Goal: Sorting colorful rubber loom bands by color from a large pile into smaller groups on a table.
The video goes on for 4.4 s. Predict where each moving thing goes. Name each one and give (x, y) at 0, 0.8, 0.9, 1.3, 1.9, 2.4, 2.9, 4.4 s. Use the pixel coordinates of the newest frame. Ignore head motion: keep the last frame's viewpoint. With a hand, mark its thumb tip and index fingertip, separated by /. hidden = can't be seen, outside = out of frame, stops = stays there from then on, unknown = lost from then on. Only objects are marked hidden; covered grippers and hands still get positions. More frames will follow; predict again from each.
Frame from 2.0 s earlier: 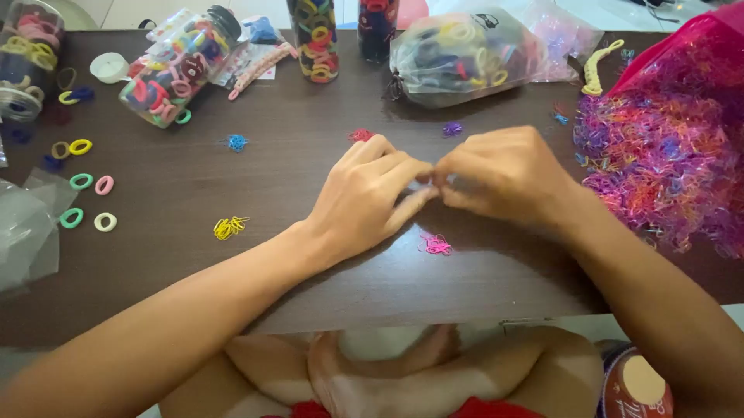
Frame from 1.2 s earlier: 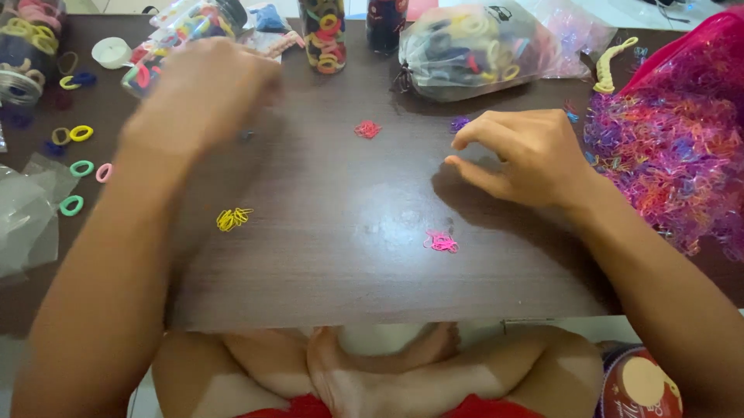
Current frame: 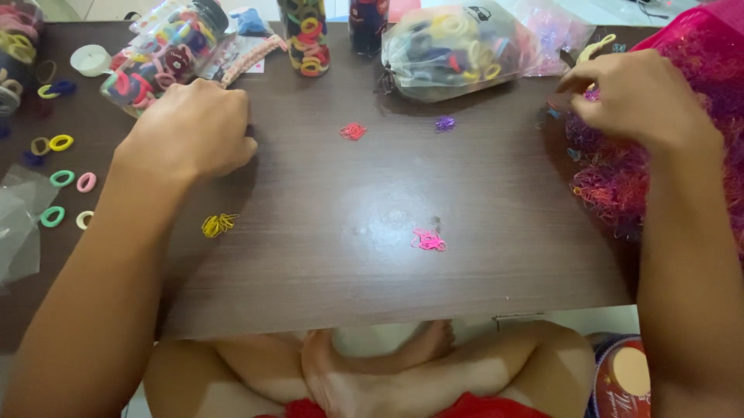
left hand: (231, 143)/(219, 133) (186, 96)/(184, 83) (191, 108)/(188, 103) (228, 140)/(211, 126) (270, 122)/(256, 103) (282, 120)/(266, 102) (285, 127)/(268, 107) (344, 117)/(343, 95)
right hand: (590, 102)/(569, 83) (566, 108)/(566, 95) (565, 109)/(564, 97) (583, 104)/(575, 89) (544, 113)/(562, 102) (578, 94)/(577, 83) (595, 104)/(579, 87) (455, 140)/(455, 133)

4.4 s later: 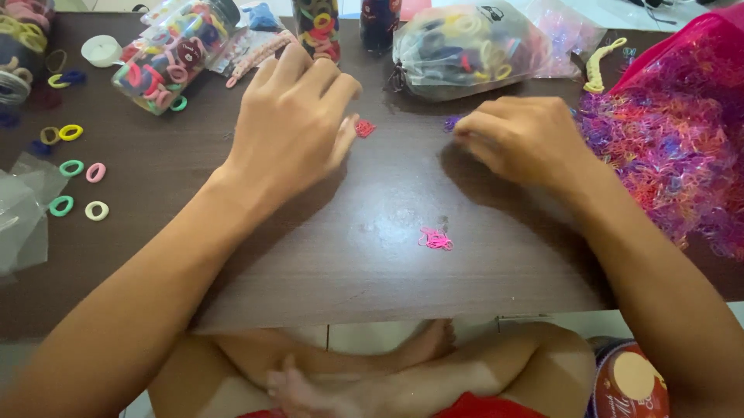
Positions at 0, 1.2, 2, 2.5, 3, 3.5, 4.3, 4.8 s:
small red loom band: hidden hidden (435, 152) (364, 121) hidden hidden hidden hidden
left hand: (352, 109)/(351, 86) (354, 119)/(353, 95) (427, 160)/(423, 142) (357, 100)/(354, 98) (345, 106)/(350, 106) (387, 123)/(385, 107) (419, 191)/(406, 190) (420, 191)/(407, 190)
right hand: (463, 134)/(463, 128) (547, 92)/(549, 84) (447, 151)/(443, 147) (454, 133)/(454, 103) (494, 100)/(499, 68) (612, 48)/(612, 39) (604, 88)/(600, 78) (581, 92)/(592, 89)

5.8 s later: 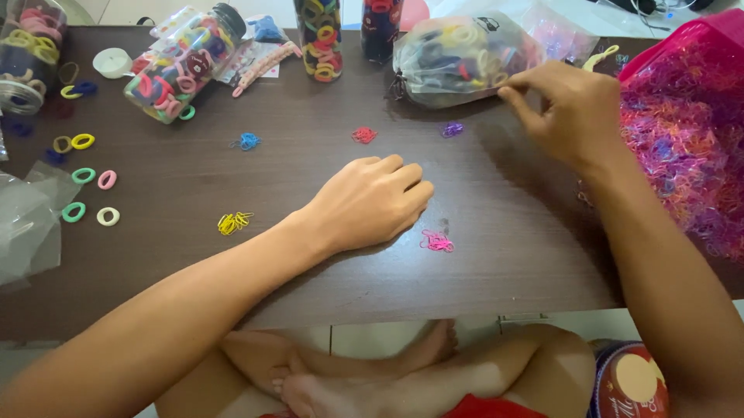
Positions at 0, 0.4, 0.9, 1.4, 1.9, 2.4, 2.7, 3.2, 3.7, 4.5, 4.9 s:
left hand: (420, 196)/(410, 196) (452, 273)/(423, 281) (449, 272)/(417, 286) (449, 271)/(417, 285) (443, 267)/(417, 284) (443, 263)/(414, 282) (443, 265)/(416, 283) (442, 263)/(415, 284) (442, 262)/(417, 282) (443, 263)/(420, 278) (446, 235)/(419, 248)
right hand: (510, 88)/(511, 80) (583, 46)/(578, 53) (597, 103)/(595, 96) (577, 117)/(587, 105) (594, 127)/(583, 117) (594, 140)/(583, 127) (596, 144)/(584, 134) (582, 125)/(583, 110) (576, 141)/(580, 132) (566, 122)/(571, 106) (554, 113)/(557, 104)

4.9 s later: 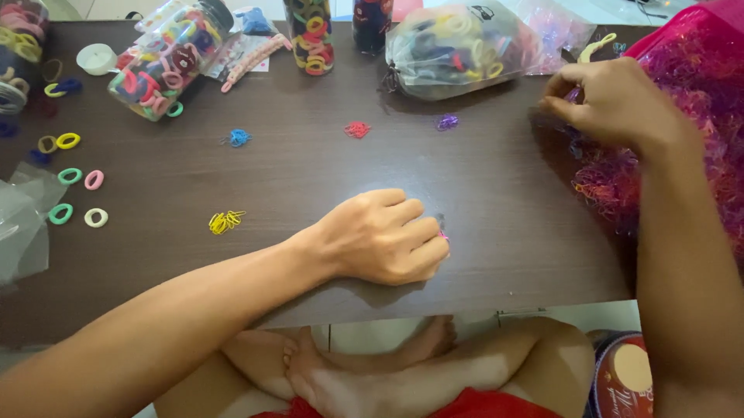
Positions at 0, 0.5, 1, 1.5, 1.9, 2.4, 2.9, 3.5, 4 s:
small yellow loom band: hidden (434, 157) (427, 149) (407, 154) (322, 184) (233, 215) hidden hidden hidden
left hand: (442, 232)/(415, 245) (436, 208)/(438, 157) (406, 178)/(406, 148) (392, 146)/(395, 140) (275, 167)/(266, 160) (214, 219)/(219, 222) (224, 238)/(249, 221) (257, 225)/(263, 201) (422, 192)/(412, 182)
right hand: (551, 106)/(554, 97) (444, 166)/(440, 161) (448, 174)/(435, 147) (451, 182)/(423, 133) (476, 136)/(456, 97) (475, 142)/(459, 110) (477, 140)/(464, 112) (549, 94)/(534, 68) (598, 108)/(575, 98)

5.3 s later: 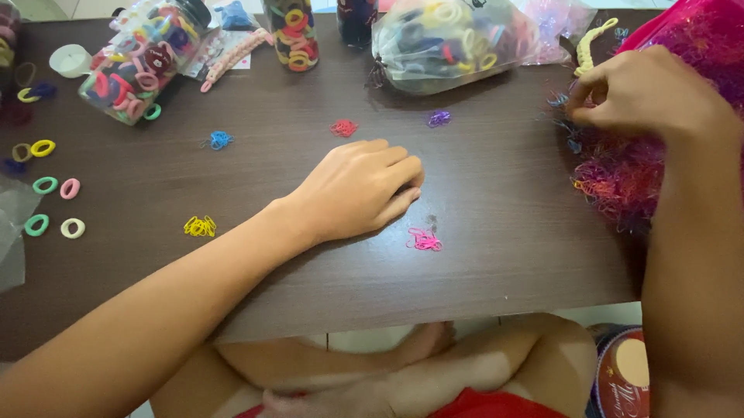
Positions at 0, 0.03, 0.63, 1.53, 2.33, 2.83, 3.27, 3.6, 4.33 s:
left hand: (413, 189)/(407, 183) (413, 189)/(407, 183) (413, 191)/(408, 182) (429, 263)/(451, 207) (437, 248)/(426, 221) (443, 253)/(438, 225) (440, 214)/(432, 174) (413, 156)/(405, 135) (235, 119)/(225, 114)
right hand: (586, 117)/(581, 108) (584, 116)/(579, 106) (460, 215)/(451, 214) (496, 146)/(488, 136) (562, 84)/(559, 71) (561, 116)/(551, 99) (520, 110)/(518, 96) (429, 154)/(423, 147) (426, 157)/(428, 137)

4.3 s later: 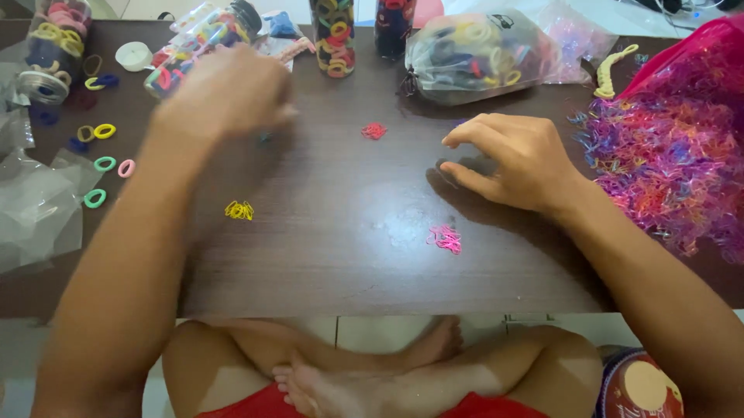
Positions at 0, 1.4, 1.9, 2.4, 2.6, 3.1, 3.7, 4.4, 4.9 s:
small red loom band: hidden hidden hidden hidden (472, 141) (439, 170) (366, 126) hidden hidden
left hand: (272, 115)/(263, 110) (399, 155)/(382, 139) (425, 206)/(402, 207) (425, 209)/(403, 208) (433, 184)/(422, 175) (425, 167)/(426, 163) (353, 115)/(351, 115) (406, 145)/(402, 128) (433, 209)/(426, 201)
right hand: (449, 160)/(453, 141) (603, 93)/(598, 75) (582, 109)/(573, 100) (555, 120)/(560, 108) (487, 145)/(481, 135) (448, 172)/(446, 155) (475, 139)/(476, 127) (598, 85)/(589, 73) (606, 118)/(583, 109)

